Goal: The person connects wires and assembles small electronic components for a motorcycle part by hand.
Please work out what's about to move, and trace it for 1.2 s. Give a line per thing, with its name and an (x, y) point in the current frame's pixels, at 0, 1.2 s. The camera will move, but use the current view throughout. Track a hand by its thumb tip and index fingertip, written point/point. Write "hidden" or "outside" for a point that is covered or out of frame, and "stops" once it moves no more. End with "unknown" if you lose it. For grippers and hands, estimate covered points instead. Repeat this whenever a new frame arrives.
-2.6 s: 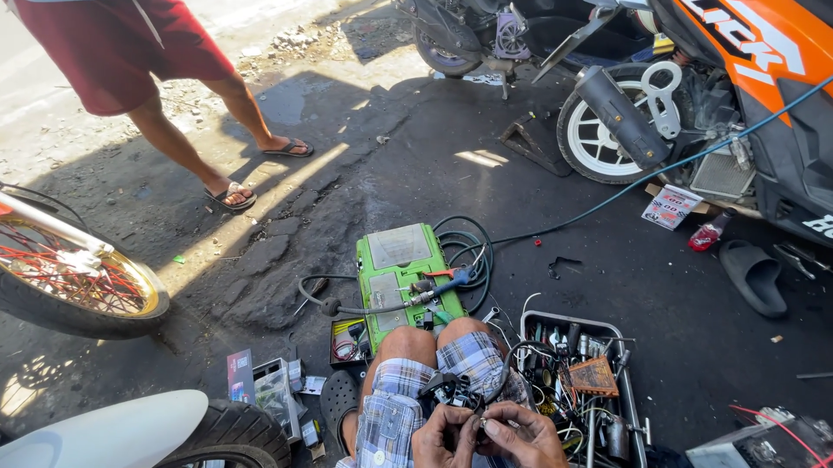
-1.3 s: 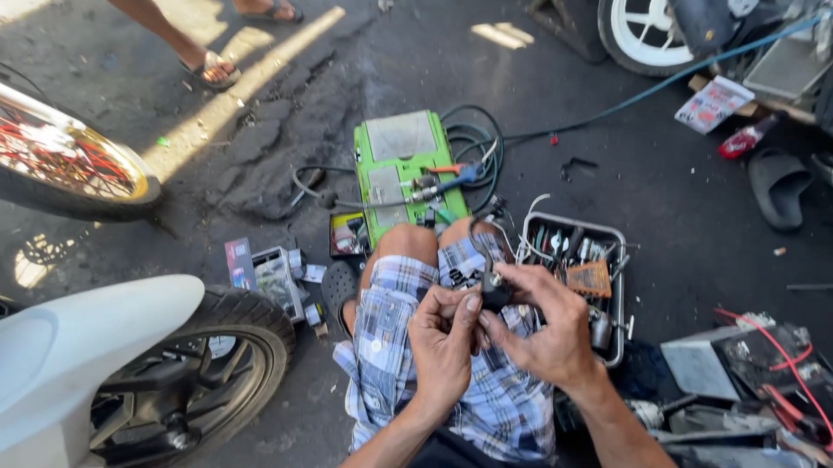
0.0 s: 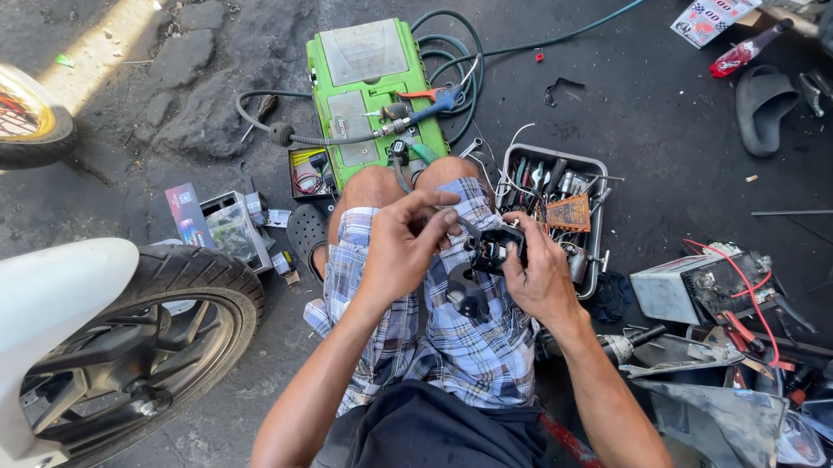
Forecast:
black handlebar switch housing with cable: (495, 252) (473, 247)
left hand: (452, 213)/(460, 200) (471, 236)/(472, 234)
right hand: (515, 246)/(505, 218) (487, 250)/(485, 209)

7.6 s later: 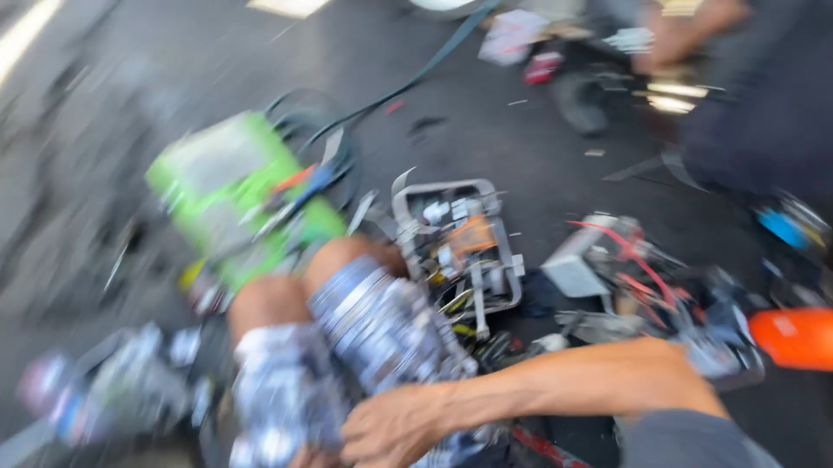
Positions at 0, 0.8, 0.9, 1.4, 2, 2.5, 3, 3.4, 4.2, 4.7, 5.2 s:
black handlebar switch housing with cable: hidden (385, 443) (383, 440) (380, 449) (384, 467) (384, 467) (384, 467) outside outside outside outside
small black button switch with coiled wire: hidden (312, 233) (313, 229) (355, 127) (371, 416) outside outside (334, 467) (389, 436) (390, 430) (423, 460)
small silver screw: hidden hidden hidden hidden hidden hidden hidden hidden hidden (435, 424) (479, 456)
left hand: outside/(355, 462) (364, 440)/(361, 427) (361, 438)/(359, 426) (316, 440)/(319, 406) (352, 445)/(332, 386) outside/(326, 454) outside/(334, 443) outside/(339, 437) (397, 454)/(385, 404) (401, 446)/(385, 396) outside/(418, 427)
right hand: (359, 457)/(374, 458) (321, 243)/(311, 223) (320, 237)/(312, 222) (359, 153)/(353, 99) (390, 390)/(350, 414) (361, 371)/(334, 355) (422, 391)/(398, 387) (397, 431)/(380, 408) (423, 452)/(403, 417) (421, 446)/(403, 407) outside/(439, 446)

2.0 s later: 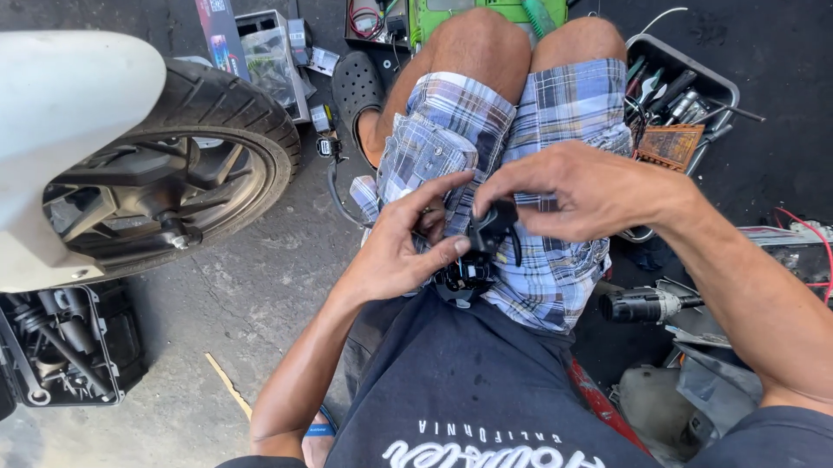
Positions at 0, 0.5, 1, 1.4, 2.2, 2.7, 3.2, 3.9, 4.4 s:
black handlebar switch housing with cable: (466, 273) (466, 273) (466, 273) (470, 279) (486, 300) (485, 300) (501, 348) (489, 346) (506, 334)
small black button switch with coiled wire: (492, 226) (447, 273) (425, 244) (441, 245) (486, 254) (490, 250) (505, 292) (485, 295) (508, 286)
small silver screw: hidden hidden hidden hidden hidden (530, 273) (556, 323) (538, 316) (560, 301)
left hand: (469, 237)/(475, 175) (429, 260)/(463, 226) (433, 248)/(443, 226) (452, 270)/(455, 224) (488, 272)/(503, 226) (494, 268)/(508, 218) (508, 313)/(517, 264) (491, 316)/(501, 265) (515, 301)/(524, 253)
right hand: (524, 216)/(474, 212) (547, 172)/(539, 134) (534, 239)/(515, 221) (490, 255)/(484, 227) (505, 286)/(505, 248) (506, 281)/(509, 240) (520, 334)/(526, 292) (508, 336)/(512, 292) (524, 321)/(531, 280)

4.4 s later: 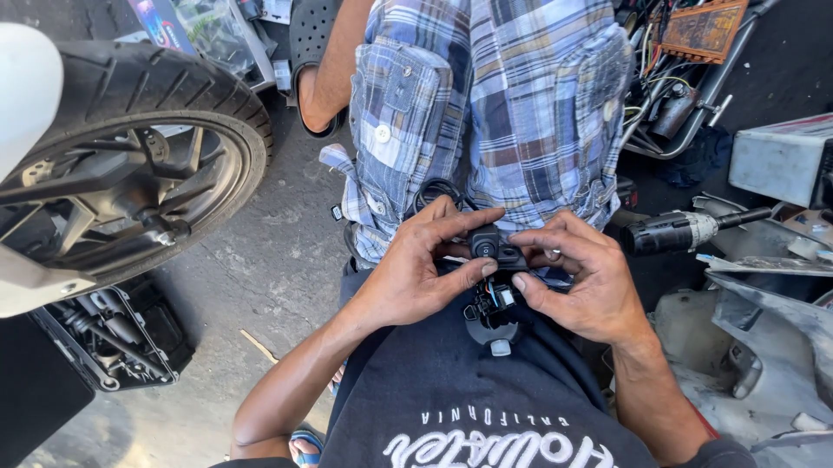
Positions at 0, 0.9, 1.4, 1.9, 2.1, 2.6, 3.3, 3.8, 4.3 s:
black handlebar switch housing with cable: (492, 299) (490, 296) (486, 304) (481, 313) (482, 319) (480, 319) (482, 328) (480, 321) (476, 312)
small black button switch with coiled wire: (487, 246) (489, 244) (484, 251) (478, 265) (478, 276) (478, 271) (480, 287) (478, 265) (477, 254)
small silver screw: (552, 254) (545, 260) (539, 265) (539, 242) (539, 254) (517, 270) (513, 290) (500, 273) (497, 265)
left hand: (491, 265)/(498, 206) (476, 244)/(495, 205) (491, 272)/(500, 215) (483, 287)/(495, 229) (482, 296)/(496, 242) (481, 292)/(498, 235) (480, 305)/(501, 249) (483, 284)/(493, 226) (480, 269)/(483, 218)
right hand: (513, 280)/(516, 234) (510, 280)/(513, 241) (505, 289)/(507, 245) (539, 253)/(523, 218) (535, 269)/(536, 246) (522, 282)/(527, 266) (524, 297)/(509, 282) (511, 272)/(496, 263) (516, 274)/(497, 255)

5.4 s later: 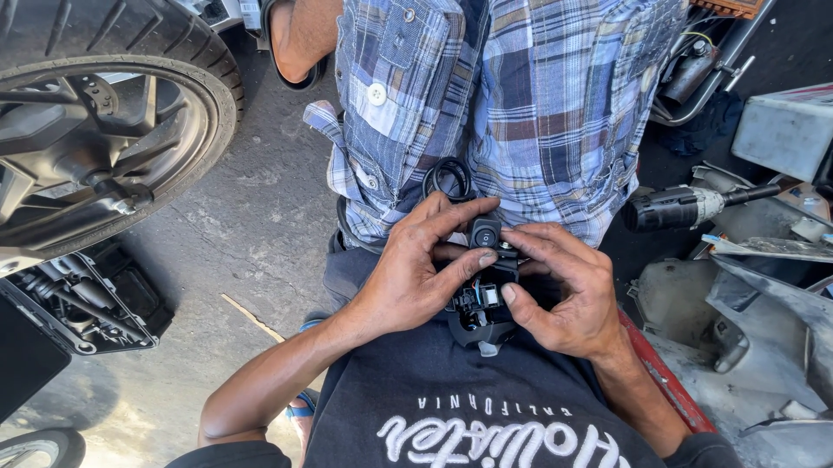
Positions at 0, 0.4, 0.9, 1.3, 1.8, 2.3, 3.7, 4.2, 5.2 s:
black handlebar switch housing with cable: (483, 299) (482, 298) (479, 294) (478, 300) (478, 303) (477, 310) (470, 298) (450, 257) (403, 249)
small black button switch with coiled wire: (485, 234) (484, 234) (480, 235) (481, 239) (479, 242) (480, 246) (474, 242) (438, 202) (395, 188)
left hand: (491, 252)/(495, 198) (488, 252)/(492, 199) (486, 253)/(488, 198) (486, 255)/(487, 203) (485, 269)/(486, 206) (482, 264)/(486, 216) (477, 262)/(488, 208) (439, 233)/(448, 211) (410, 226)/(412, 198)
right hand: (505, 286)/(505, 233) (504, 272)/(502, 233) (498, 262)/(495, 239) (495, 267)/(495, 245) (496, 270)/(490, 244) (492, 280)/(494, 254) (495, 270)/(494, 239) (476, 216)/(469, 229) unknown

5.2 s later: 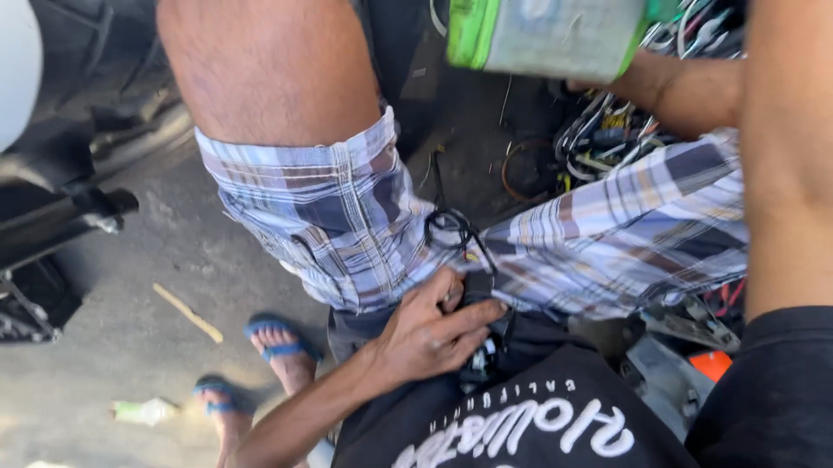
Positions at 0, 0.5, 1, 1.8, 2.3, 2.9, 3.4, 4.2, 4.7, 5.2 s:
black handlebar switch housing with cable: (484, 351) (507, 384) (504, 396) (499, 391) (503, 386) (501, 388) (490, 383) (473, 375) (484, 372) (491, 378)
small black button switch with coiled wire: (478, 289) (505, 316) (500, 334) (500, 328) (506, 327) (508, 329) (496, 321) (478, 308) (492, 315) (498, 321)
stubby black and yellow screwdriver: (667, 142) (649, 286) (573, 327) (566, 343) (567, 328) (562, 332) (531, 222) (539, 323) (560, 331) (559, 334)
left hand: (486, 326)/(500, 309) (508, 350)/(524, 341) (499, 355)/(516, 353) (500, 355)/(520, 347) (506, 355)/(522, 348) (508, 360)/(520, 352) unknown

